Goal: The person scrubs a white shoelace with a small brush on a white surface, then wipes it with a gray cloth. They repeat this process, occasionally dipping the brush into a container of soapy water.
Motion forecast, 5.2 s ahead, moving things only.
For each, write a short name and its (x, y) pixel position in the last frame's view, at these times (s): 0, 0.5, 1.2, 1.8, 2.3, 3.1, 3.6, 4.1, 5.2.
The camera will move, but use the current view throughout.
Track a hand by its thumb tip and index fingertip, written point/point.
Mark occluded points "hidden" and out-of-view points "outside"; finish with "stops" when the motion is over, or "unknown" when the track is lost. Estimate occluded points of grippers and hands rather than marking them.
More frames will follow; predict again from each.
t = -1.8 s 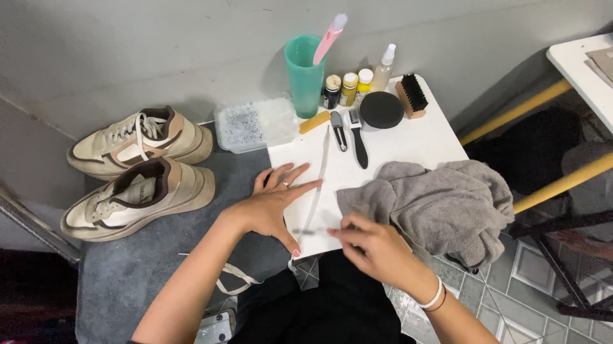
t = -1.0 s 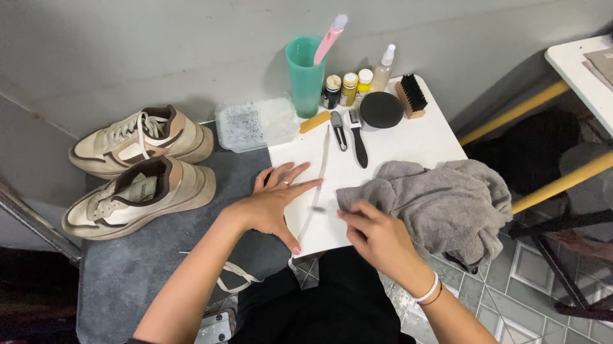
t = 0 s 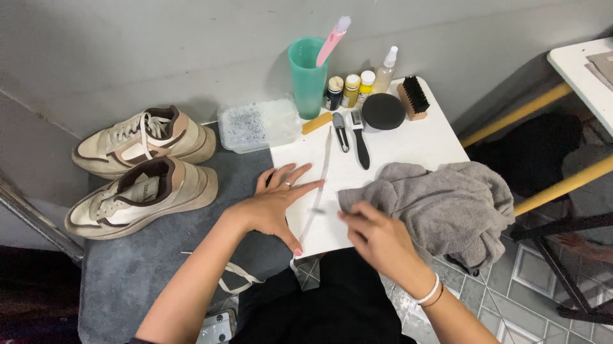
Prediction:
small clear toothbrush: (340, 215) (333, 223) (330, 233) (331, 224) (331, 225) (336, 221) (344, 203) stops
right hand: (352, 228)/(339, 217) (347, 234)/(333, 228) (343, 248)/(331, 242) (345, 239)/(334, 234) (343, 237)/(334, 237) (346, 237)/(341, 235) (352, 218)/(347, 214) (351, 214)/(343, 215) (350, 216)/(342, 213)

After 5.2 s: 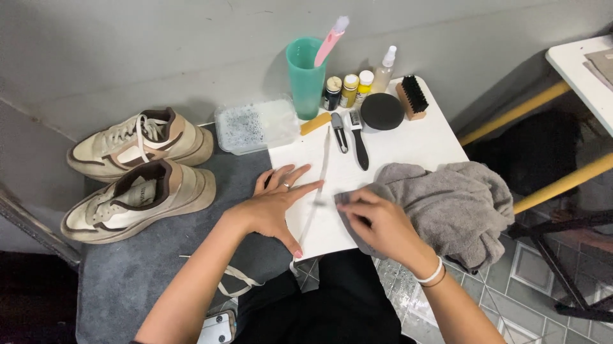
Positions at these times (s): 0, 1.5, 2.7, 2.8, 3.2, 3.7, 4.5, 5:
small clear toothbrush: (339, 206) (330, 224) (331, 225) (329, 230) (325, 233) (341, 204) (330, 229) (331, 213)
right hand: (349, 218)/(341, 214) (343, 234)/(334, 232) (345, 234)/(334, 233) (342, 239)/(332, 237) (340, 240)/(331, 240) (350, 215)/(342, 211) (344, 232)/(334, 230) (342, 225)/(333, 222)

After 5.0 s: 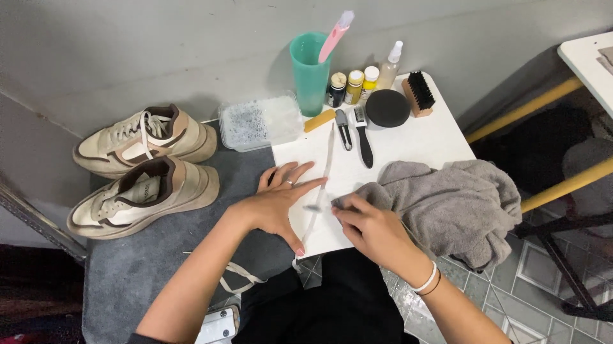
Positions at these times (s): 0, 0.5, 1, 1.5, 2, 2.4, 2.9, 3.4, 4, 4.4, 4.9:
small clear toothbrush: (334, 211) (336, 222) (347, 198) (335, 235) (332, 228) (332, 145) (324, 135) (323, 139) (254, 173) (245, 172) (245, 172)
left hand: (305, 265)/(325, 179) (307, 267)/(325, 180) (304, 266)/(325, 180) (300, 259)/(326, 178) (305, 265)/(324, 180) (307, 267)/(323, 178) (305, 266)/(323, 179) (305, 267)/(322, 180) (303, 250)/(280, 211) (301, 251)/(288, 227) (296, 220)/(309, 205)
right hand: (345, 223)/(336, 220) (351, 228)/(338, 225) (356, 212)/(347, 204) (348, 244)/(335, 238) (344, 239)/(332, 237) (344, 154)/(330, 144) (338, 143)/(322, 134) (330, 147)/(321, 138) (246, 166)/(249, 162) (275, 183)/(269, 182) (357, 204)/(352, 202)

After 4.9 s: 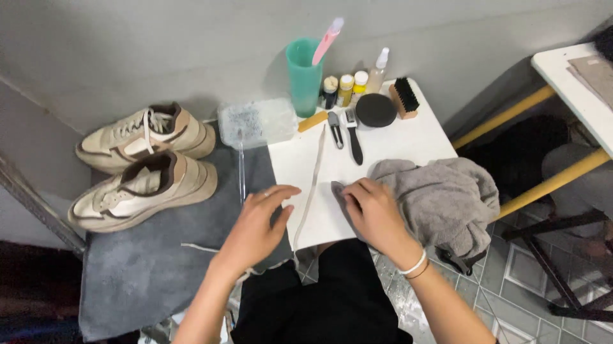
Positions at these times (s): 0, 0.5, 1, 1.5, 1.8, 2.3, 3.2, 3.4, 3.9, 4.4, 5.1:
white shoelace: (300, 227) (301, 226) (300, 230) (305, 226) (306, 230) (305, 227) (305, 230) (295, 228) (286, 229) (261, 227) (266, 226)
gray cloth: (435, 203) (428, 201) (421, 201) (432, 201) (421, 200) (440, 199) (430, 201) stops
left hand: (289, 208)/(301, 194) (301, 181)/(317, 169) (297, 180)/(316, 172) (299, 179)/(316, 171) (296, 176)/(314, 167) (306, 179)/(316, 156) (301, 249)/(301, 240) (290, 242)/(295, 243) (272, 241)/(285, 248) (238, 244)/(247, 251) (248, 243)/(243, 232)
right hand: (347, 196)/(342, 195) (320, 195)/(307, 194) (311, 223)/(296, 224) (347, 195)/(329, 190) (310, 216)/(292, 216) (373, 186)/(360, 188) (323, 188)/(318, 191) (323, 189)/(320, 191) (328, 186)/(326, 192) (328, 186)/(330, 194) (329, 153)/(324, 150)

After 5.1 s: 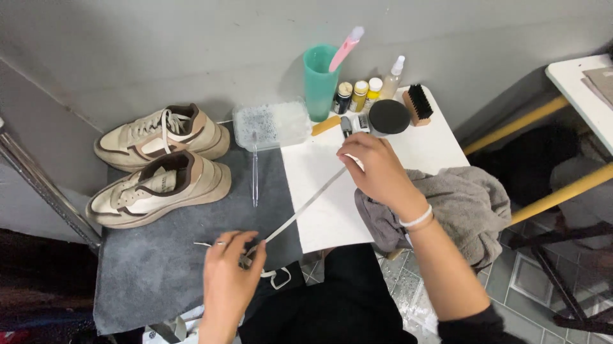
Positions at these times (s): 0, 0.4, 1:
left hand: (261, 244)/(257, 233) (272, 245)/(272, 232) (271, 247)/(273, 238)
right hand: (343, 158)/(338, 155) (336, 263)/(331, 257) (322, 281)/(319, 279)

